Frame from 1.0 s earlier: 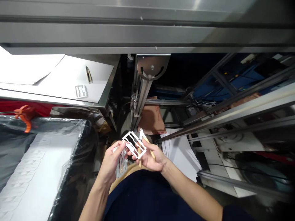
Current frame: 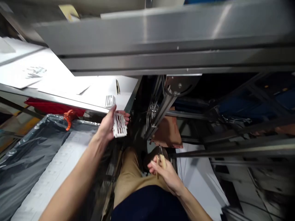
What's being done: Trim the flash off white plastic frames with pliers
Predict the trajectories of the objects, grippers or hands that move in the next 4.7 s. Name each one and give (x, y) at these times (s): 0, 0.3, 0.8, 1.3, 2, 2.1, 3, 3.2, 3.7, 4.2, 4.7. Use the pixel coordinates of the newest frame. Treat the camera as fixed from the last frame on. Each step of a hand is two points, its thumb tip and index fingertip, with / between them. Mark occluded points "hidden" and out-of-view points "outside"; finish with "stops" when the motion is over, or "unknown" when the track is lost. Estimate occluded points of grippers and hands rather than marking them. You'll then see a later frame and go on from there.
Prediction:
pliers with tan handles: (161, 159) (147, 162) (151, 164) (159, 158) (157, 175) (155, 178) (151, 192) (160, 193) (165, 201) (166, 201) (177, 187)
white plastic frame: (120, 125) (130, 167) (135, 170) (146, 168) (151, 199) (151, 201) (146, 220) (147, 220) outside outside (154, 215)
white plastic frame: (119, 126) (129, 169) (134, 172) (126, 183) (126, 211) (126, 208) (132, 198) (133, 198) (137, 198) (141, 198) (145, 199)
left hand: (115, 107)/(125, 114) (123, 149)/(134, 148) (129, 151)/(137, 152) (140, 178)/(141, 168) (142, 186)/(142, 190) (143, 189)/(142, 193) (142, 197)/(141, 205) (144, 195)/(141, 203) (151, 196)/(147, 206) (153, 197)/(149, 208) (155, 198)/(155, 192)
right hand: (153, 162)/(154, 163) (136, 172)/(141, 167) (143, 174)/(147, 170) (152, 173)/(154, 165) (152, 191)/(155, 185) (152, 192)/(154, 187) (147, 210)/(149, 203) (162, 202)/(156, 194) (179, 205)/(168, 195) (180, 199)/(182, 201) (181, 194)/(183, 193)

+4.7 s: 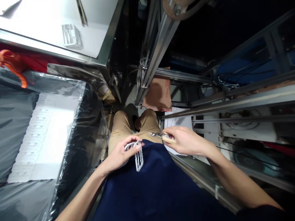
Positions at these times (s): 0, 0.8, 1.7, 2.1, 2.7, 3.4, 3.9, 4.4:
pliers with tan handles: (162, 136) (150, 138) (150, 124) (146, 128) (143, 128) (149, 127) (142, 119) (144, 123)
white plastic frame: (139, 157) (126, 151) (124, 137) (125, 137) (131, 131) (141, 127) (112, 89) (96, 69)
white plastic frame: (131, 147) (123, 153) (122, 143) (122, 140) (128, 142) (126, 138) (98, 98) (110, 109)
left hand: (140, 146)/(141, 141) (125, 134)/(136, 135) (119, 122)/(131, 120) (118, 121)/(130, 118) (133, 120)/(132, 119) (132, 125)/(136, 113) (107, 71)/(108, 74) (69, 7)/(56, 9)
right hand: (166, 141)/(168, 140) (155, 142)/(150, 135) (143, 133)/(145, 134) (139, 137)/(141, 135) (134, 136)/(139, 133) (149, 120)/(140, 128) (143, 111)/(136, 120) unknown

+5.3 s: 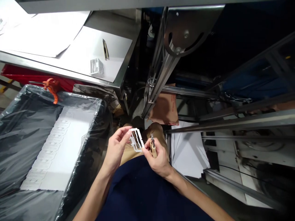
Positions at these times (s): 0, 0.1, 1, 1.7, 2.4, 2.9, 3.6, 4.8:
pliers with tan handles: (153, 146) (152, 152) (138, 180) (155, 161) (154, 161) (154, 162) (155, 162) (154, 154)
white plastic frame: (136, 140) (137, 142) (134, 161) (140, 178) (139, 179) (140, 180) (141, 181) (156, 177)
left hand: (130, 130)/(132, 128) (132, 134)/(132, 131) (132, 149)/(133, 152) (140, 159)/(138, 165) (141, 162)/(137, 168) (142, 163)/(137, 169) (142, 163)/(138, 169) (164, 187)/(160, 168)
right hand: (145, 150)/(146, 147) (145, 153)/(146, 149) (142, 176)/(140, 175) (161, 166)/(157, 160) (162, 164)/(160, 161) (164, 166)/(162, 162) (163, 165)/(162, 162) (152, 160)/(157, 163)

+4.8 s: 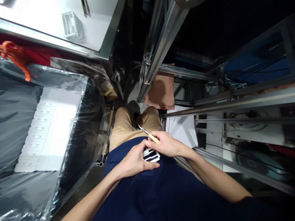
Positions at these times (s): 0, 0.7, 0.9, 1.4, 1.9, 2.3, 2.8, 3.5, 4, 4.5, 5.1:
pliers with tan handles: (149, 135) (156, 130) (155, 133) (154, 134) (154, 133) (154, 133) (154, 135) (154, 135) (155, 125) (153, 125) (149, 123)
white plastic frame: (151, 155) (133, 145) (133, 145) (132, 144) (132, 143) (132, 143) (133, 145) (133, 147) (131, 138) (132, 138) (37, 23)
left hand: (159, 164)/(155, 148) (131, 130)/(144, 130) (131, 130)/(143, 132) (129, 131)/(141, 133) (129, 130)/(141, 132) (129, 131)/(140, 134) (132, 133)/(142, 136) (132, 134)/(142, 137) (141, 141)/(138, 126) (139, 143)/(135, 126) (48, 15)/(42, 18)
right hand: (147, 141)/(152, 143) (154, 136)/(153, 130) (155, 139)/(154, 133) (155, 140)/(155, 134) (154, 140)/(154, 134) (156, 140)/(156, 134) (156, 139)/(155, 134) (157, 137)/(157, 136) (153, 130)/(158, 131) (151, 132)/(155, 131) (148, 128)/(151, 128)

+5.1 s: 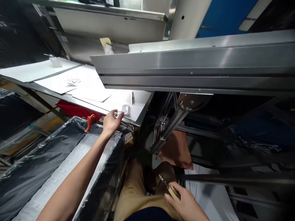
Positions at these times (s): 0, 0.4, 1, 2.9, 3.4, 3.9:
pliers with tan handles: (170, 188) (175, 192) (174, 179) hidden hidden (114, 102)
white plastic frame: (117, 114) (133, 114) (148, 165) (111, 106) (70, 74) hidden
left hand: (124, 113)/(119, 111) (137, 106)/(132, 108) (154, 151)/(147, 152) (114, 104)/(110, 105) (80, 81)/(76, 78) (84, 78)/(75, 74)
right hand: (169, 194)/(172, 196) (172, 197)/(172, 194) (164, 187)/(166, 186) unknown

